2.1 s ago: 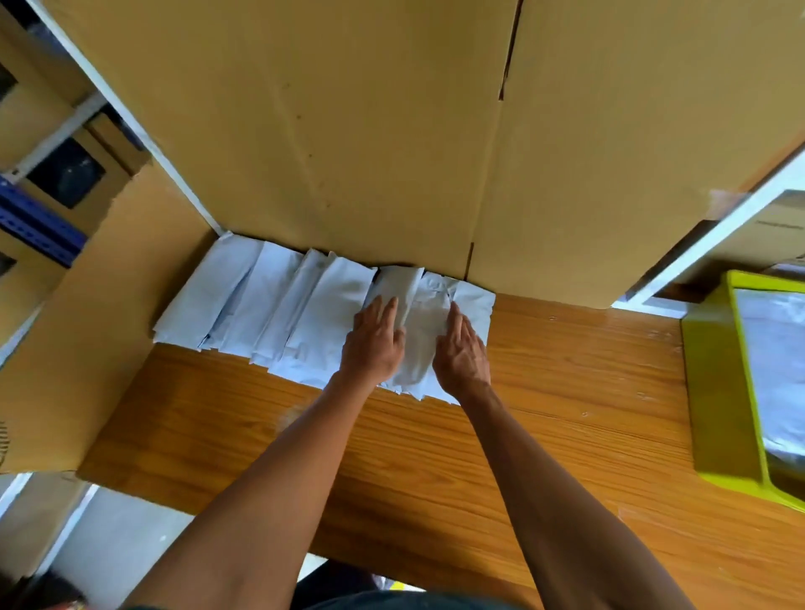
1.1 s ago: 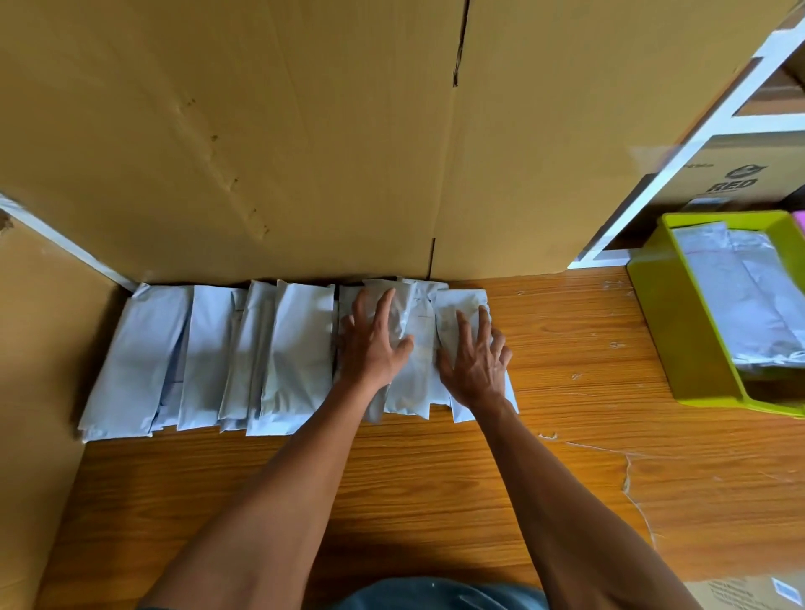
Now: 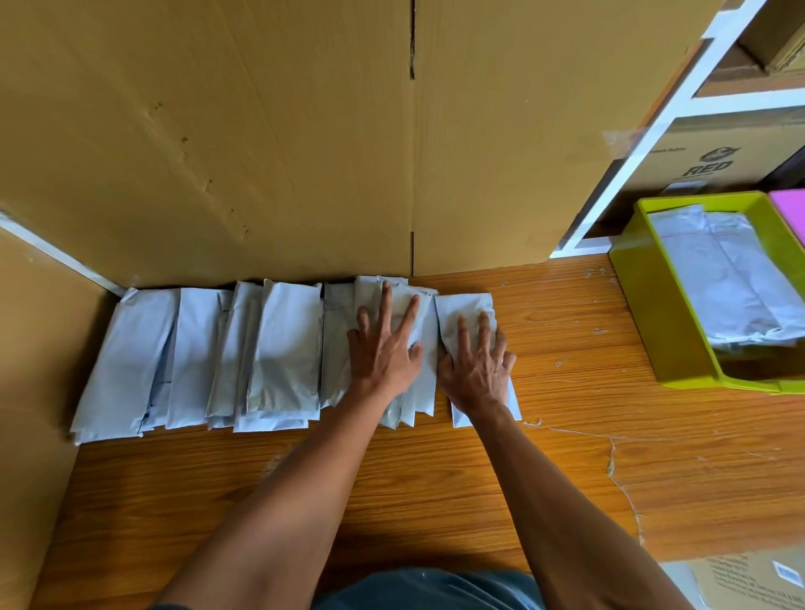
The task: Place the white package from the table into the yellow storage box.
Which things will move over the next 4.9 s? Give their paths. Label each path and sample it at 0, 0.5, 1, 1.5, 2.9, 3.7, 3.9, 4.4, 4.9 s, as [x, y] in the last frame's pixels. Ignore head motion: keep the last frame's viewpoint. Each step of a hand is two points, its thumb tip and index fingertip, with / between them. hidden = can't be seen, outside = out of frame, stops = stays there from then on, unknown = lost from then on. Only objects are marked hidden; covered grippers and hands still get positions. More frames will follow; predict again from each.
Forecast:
white package: [475, 358] [486, 362] [504, 353] [544, 359] outside [779, 267] [759, 268] [747, 269] [729, 275]
white package: [398, 355] [405, 356] [418, 363] [445, 382] [756, 319] [705, 274] [698, 276] [686, 278] [671, 282]
left hand: [422, 343]/[413, 295] [417, 344]/[425, 298] [437, 348]/[438, 299] [472, 366]/[469, 314] [799, 292]/[769, 243] [749, 230]/[715, 200] [745, 245]/[725, 207] [732, 246]/[714, 209] [716, 256]/[697, 222]
right hand: [442, 355]/[464, 323] [454, 362]/[469, 328] [481, 361]/[484, 321] [523, 370]/[525, 323] outside [774, 241]/[767, 212] [748, 247]/[748, 211] [729, 251]/[732, 211] [710, 262]/[717, 221]

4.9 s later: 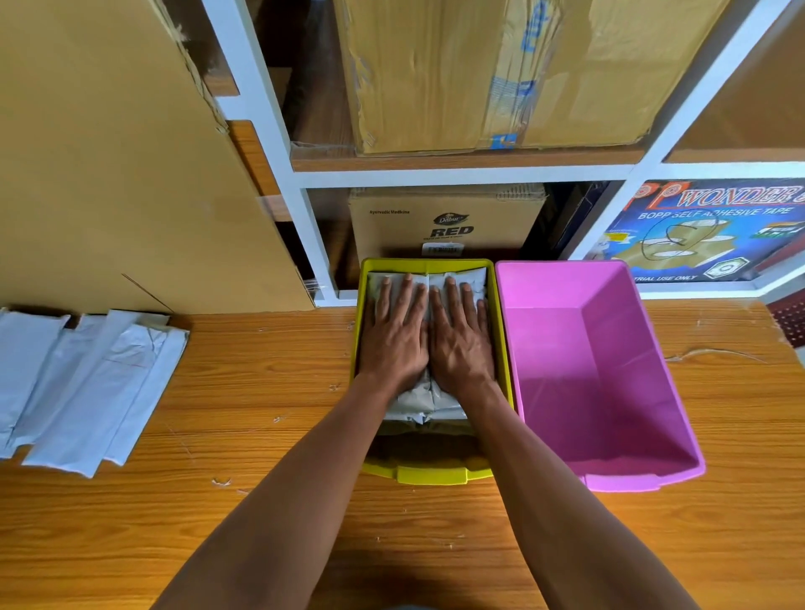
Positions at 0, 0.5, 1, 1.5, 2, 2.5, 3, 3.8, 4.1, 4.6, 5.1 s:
white package with scribble: [107, 400] [107, 400] [107, 400] [107, 400] [107, 400] [107, 400] [107, 400] [128, 399] [171, 396] [232, 395] [238, 395]
white package: [148, 394] [148, 394] [148, 394] [148, 394] [148, 394] [148, 394] [148, 394] [148, 394] [149, 390] [180, 387] [189, 386]
left hand: [427, 323]/[419, 286] [427, 326]/[419, 291] [430, 324]/[421, 284] [365, 354]/[355, 323] [210, 435]/[195, 408] [24, 497]/[17, 470] [0, 438]/outside [41, 393]/[49, 370] [98, 395]/[103, 368] [185, 397]/[167, 349] [199, 390]/[194, 346]
right hand: [432, 328]/[440, 287] [428, 331]/[439, 289] [439, 325]/[449, 289] [409, 349]/[412, 321] [252, 427]/[259, 403] [62, 479]/[79, 443] [46, 411]/[89, 373] [93, 407]/[122, 356] [139, 407]/[165, 359] [183, 398]/[221, 355] [192, 393]/[230, 357]

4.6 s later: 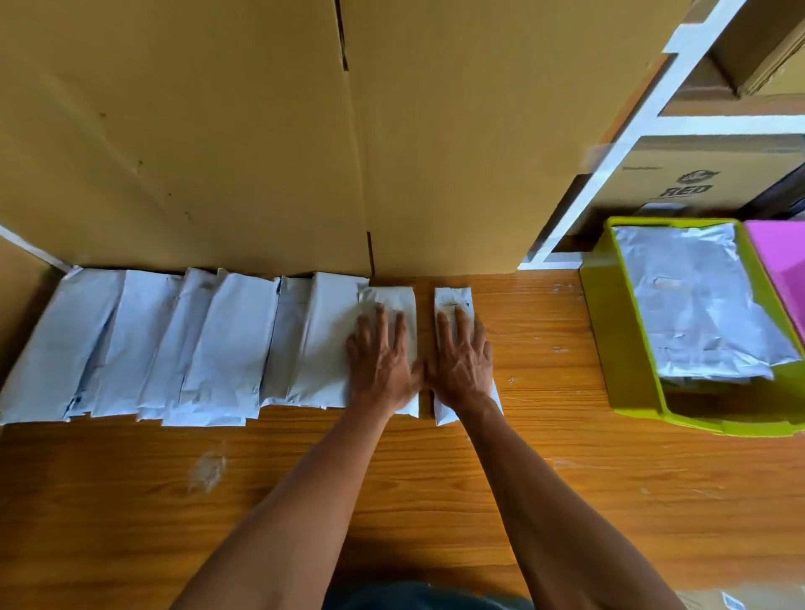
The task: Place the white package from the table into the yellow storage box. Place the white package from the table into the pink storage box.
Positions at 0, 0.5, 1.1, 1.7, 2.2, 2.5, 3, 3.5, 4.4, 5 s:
white package with scribble: [460, 356] [473, 355] [479, 358] [493, 369] [577, 456] [675, 494] outside outside outside outside
white package: [390, 350] [394, 348] [394, 351] [386, 358] [450, 421] [542, 449] [748, 452] outside outside [774, 298]
left hand: [425, 357]/[397, 310] [429, 351]/[422, 307] [424, 354]/[422, 307] [418, 363]/[417, 313] [492, 444]/[498, 386] [595, 481]/[613, 423] outside outside outside outside
right hand: [420, 359]/[446, 317] [441, 352]/[459, 318] [450, 359]/[459, 318] [465, 369]/[472, 323] [544, 453]/[561, 396] [637, 489]/[666, 429] outside outside outside outside

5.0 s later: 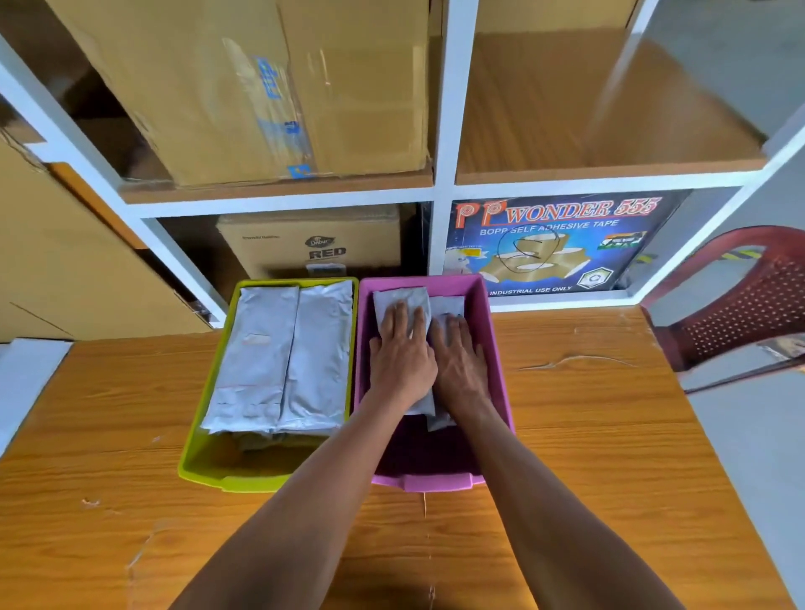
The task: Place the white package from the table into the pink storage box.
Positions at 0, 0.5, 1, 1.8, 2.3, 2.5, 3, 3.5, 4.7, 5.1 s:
white package with scribble: [453, 361] [452, 377] [450, 381] stops
white package: [404, 351] [402, 371] [403, 378] [404, 379] [402, 388] stops
left hand: [424, 342]/[418, 306] [423, 359]/[417, 324] [421, 372]/[417, 333] [415, 378]/[417, 329] [396, 380]/[395, 336] [349, 385]/[346, 348] [248, 449]/[243, 411] outside outside outside
right hand: [432, 362]/[440, 326] [439, 359]/[444, 337] [444, 357]/[442, 333] [443, 356]/[443, 330] [442, 364]/[436, 341] [419, 360]/[412, 338] [306, 403]/[293, 377] [4, 537]/outside outside outside

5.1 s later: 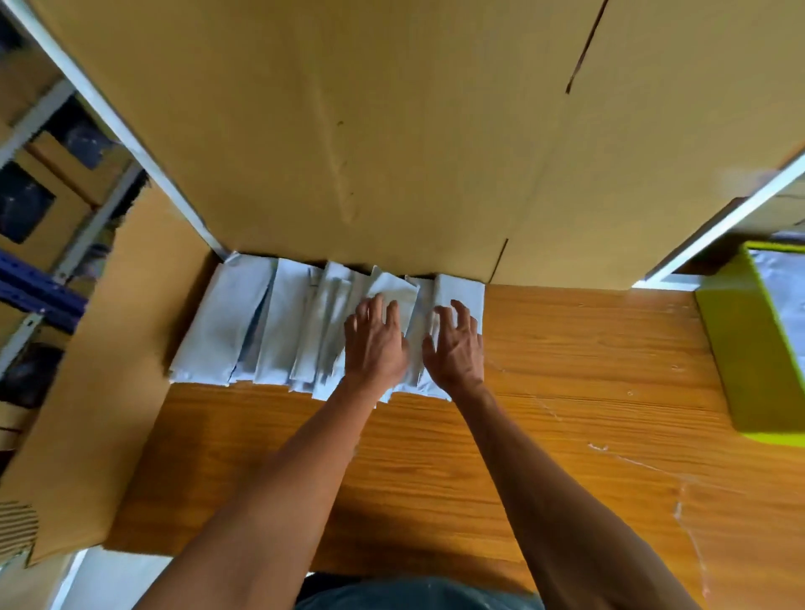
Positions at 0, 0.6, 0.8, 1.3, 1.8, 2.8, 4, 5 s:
white package: [454, 336] [452, 336] [450, 335] [448, 341] [500, 365] outside outside outside
white package: [382, 330] [386, 333] [387, 334] [383, 334] [420, 347] outside outside outside
left hand: [399, 340]/[391, 308] [414, 326]/[407, 288] [416, 328]/[408, 286] [412, 327]/[402, 285] [452, 339]/[438, 293] outside outside outside
right hand: [428, 338]/[439, 314] [423, 325]/[449, 295] [431, 329]/[445, 294] [421, 332]/[448, 295] [469, 350]/[503, 308] outside outside outside

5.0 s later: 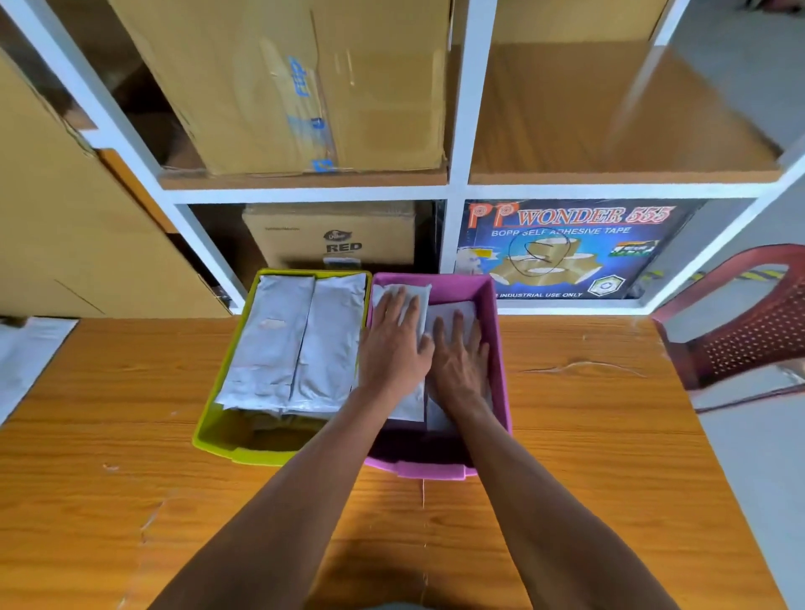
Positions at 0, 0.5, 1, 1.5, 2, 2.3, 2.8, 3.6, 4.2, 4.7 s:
white package: [398, 352] [400, 358] [406, 368] [406, 368] [404, 372] [404, 372] [404, 372] hidden hidden hidden
left hand: [425, 332]/[411, 294] [430, 340]/[419, 302] [420, 365]/[419, 320] [417, 381]/[421, 330] [419, 370]/[421, 336] [356, 383]/[360, 350] [207, 470]/[194, 436] outside outside outside
right hand: [424, 359]/[445, 316] [440, 356]/[451, 327] [458, 370]/[456, 326] [442, 373]/[447, 339] [439, 358]/[443, 333] [406, 364]/[404, 353] [242, 448]/[237, 424] outside outside outside

